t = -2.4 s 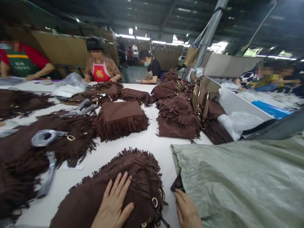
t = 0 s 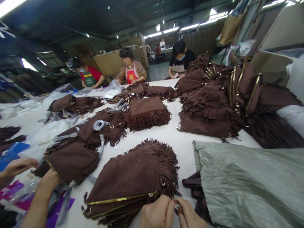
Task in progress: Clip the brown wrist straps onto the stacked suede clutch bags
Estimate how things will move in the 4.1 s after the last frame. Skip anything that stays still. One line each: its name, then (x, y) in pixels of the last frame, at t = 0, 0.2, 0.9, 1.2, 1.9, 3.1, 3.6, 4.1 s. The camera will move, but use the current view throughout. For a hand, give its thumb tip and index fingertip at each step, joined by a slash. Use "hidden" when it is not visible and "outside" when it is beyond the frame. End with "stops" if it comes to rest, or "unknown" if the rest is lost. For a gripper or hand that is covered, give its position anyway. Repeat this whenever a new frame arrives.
brown wrist strap with gold clasp: (176, 208) (173, 200) (164, 179) (173, 188) (178, 161) stops
brown wrist strap with gold clasp: hidden hidden hidden hidden hidden (184, 196) (182, 199) (176, 201)
left hand: (169, 199)/(170, 210) (160, 189)/(164, 183) (159, 180)/(162, 182) (161, 185)/(163, 179) (159, 182)/(159, 168) (194, 193)/(195, 200) (176, 188)/(176, 200) (175, 189)/(172, 203)

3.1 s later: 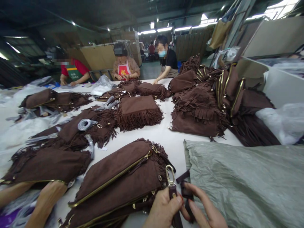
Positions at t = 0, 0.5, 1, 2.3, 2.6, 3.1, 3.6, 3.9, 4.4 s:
brown wrist strap with gold clasp: (174, 199) (172, 203) (166, 205) (160, 179) (162, 181) (180, 152) (165, 158) stops
brown wrist strap with gold clasp: hidden hidden hidden hidden hidden hidden hidden (184, 176) (179, 195)
left hand: (184, 195)/(185, 202) (166, 192)/(166, 204) (165, 192)/(162, 208) (156, 175)/(158, 180) (155, 175)/(157, 176) (151, 196)/(159, 183) (155, 182)/(150, 169) (150, 169)/(151, 172) (165, 194)/(169, 196)
right hand: (189, 197)/(183, 183) (174, 204)/(170, 211) (168, 209)/(165, 195) (163, 176)/(159, 174) (163, 181)/(159, 179) (157, 152)/(154, 153) (170, 158)/(168, 154) (193, 182)/(183, 173) (183, 205)/(176, 196)

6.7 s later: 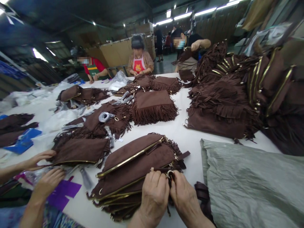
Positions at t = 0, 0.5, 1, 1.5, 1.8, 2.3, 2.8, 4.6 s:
brown wrist strap with gold clasp: (171, 181) (163, 183) (177, 186) (171, 165) (174, 164) (183, 161) stops
left hand: (164, 179)/(168, 179) (162, 180)/(167, 182) (163, 191)/(162, 183) (158, 204)/(166, 194) (158, 193)/(162, 180) (165, 180)/(167, 168) (168, 175)/(168, 170) (207, 214)/(198, 184)
right hand: (173, 181)/(171, 172) (169, 179)/(168, 168) (177, 182)/(173, 171) (175, 164)/(172, 162) (178, 169)/(175, 168) (173, 187)/(169, 179) (194, 183)/(190, 177) (210, 207)/(207, 189)

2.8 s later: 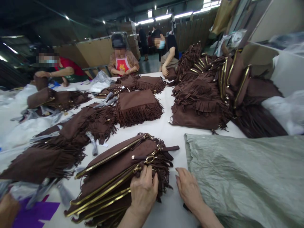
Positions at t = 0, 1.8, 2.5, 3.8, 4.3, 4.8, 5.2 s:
brown wrist strap with gold clasp: hidden (185, 201) (173, 206) (168, 183) (165, 186) (161, 172) (157, 167)
left hand: (153, 172)/(153, 168) (188, 203)/(181, 176) (167, 189)/(170, 198) (146, 160)/(150, 164) (146, 165)/(150, 163) (150, 163)/(151, 163) (151, 165)/(153, 170)
right hand: (179, 175)/(176, 171) (192, 195)/(189, 180) (175, 206)/(171, 189) (169, 181)/(165, 174) (168, 186)/(163, 180) (163, 172)/(159, 167) (159, 166)/(157, 160)

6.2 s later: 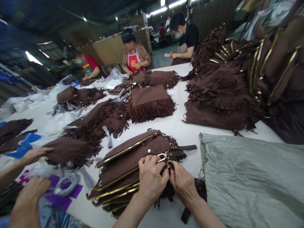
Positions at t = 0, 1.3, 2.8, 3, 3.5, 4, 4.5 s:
brown wrist strap with gold clasp: (172, 172) (178, 149) (178, 153) stops
brown wrist strap with gold clasp: hidden hidden (171, 202) (172, 202) (169, 183) (166, 182) (172, 178)
left hand: (166, 167)/(168, 168) (166, 178)/(166, 158) (167, 170)/(170, 177) (167, 171)/(169, 178) (168, 168)/(165, 180) (166, 169)/(166, 180) (163, 170)/(165, 170)
right hand: (173, 171)/(172, 163) (178, 150)/(176, 148) (183, 208)/(175, 198) (173, 185)/(172, 174) (172, 184)/(169, 181) (168, 184)/(164, 176) (175, 178)/(170, 172)

